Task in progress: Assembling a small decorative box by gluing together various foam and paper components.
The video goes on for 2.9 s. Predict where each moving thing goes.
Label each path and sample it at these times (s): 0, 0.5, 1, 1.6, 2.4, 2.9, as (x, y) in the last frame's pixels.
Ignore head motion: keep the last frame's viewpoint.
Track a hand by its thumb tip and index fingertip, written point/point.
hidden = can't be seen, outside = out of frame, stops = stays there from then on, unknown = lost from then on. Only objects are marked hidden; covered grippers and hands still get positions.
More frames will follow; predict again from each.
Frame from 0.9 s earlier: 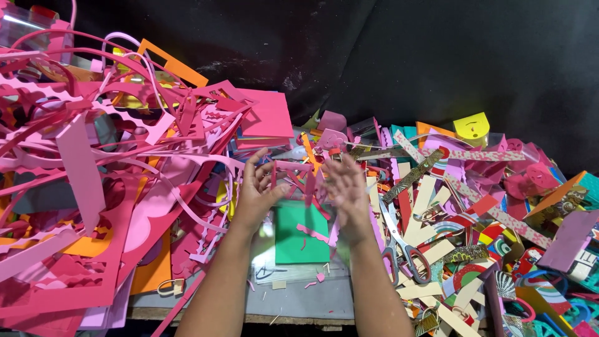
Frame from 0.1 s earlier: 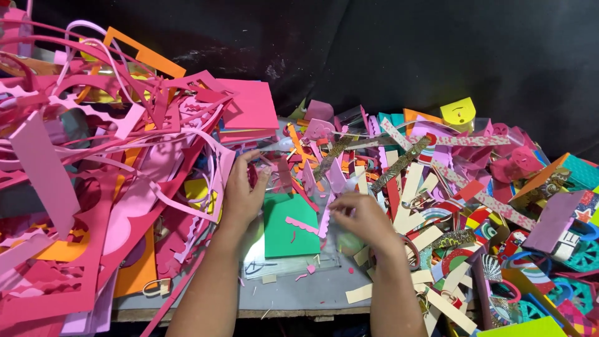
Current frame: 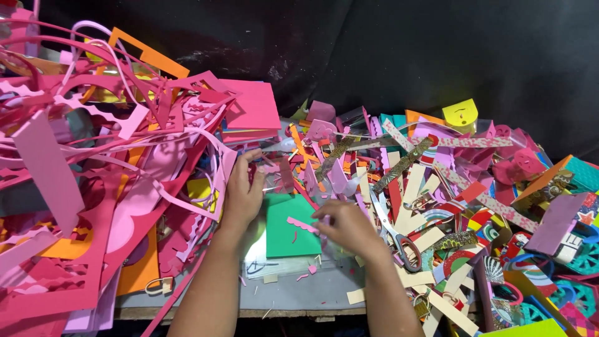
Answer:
small pink scalloped foam strip: (302, 225) (297, 229) (324, 201) (314, 210) (301, 189) (303, 188)
small white glue bottle: (351, 186) (351, 186) (351, 186) (351, 186) (362, 177) (351, 174)
left hand: (260, 168)/(260, 152) (268, 180)/(265, 170) (272, 177)/(270, 158) (310, 211)/(311, 205) (300, 189)/(307, 180) (300, 191)/(304, 175)
right hand: (319, 225)/(313, 220) (306, 233)/(305, 229) (324, 204)/(323, 193) (317, 210)/(322, 195) (356, 178)/(358, 174) (350, 179)/(352, 167)

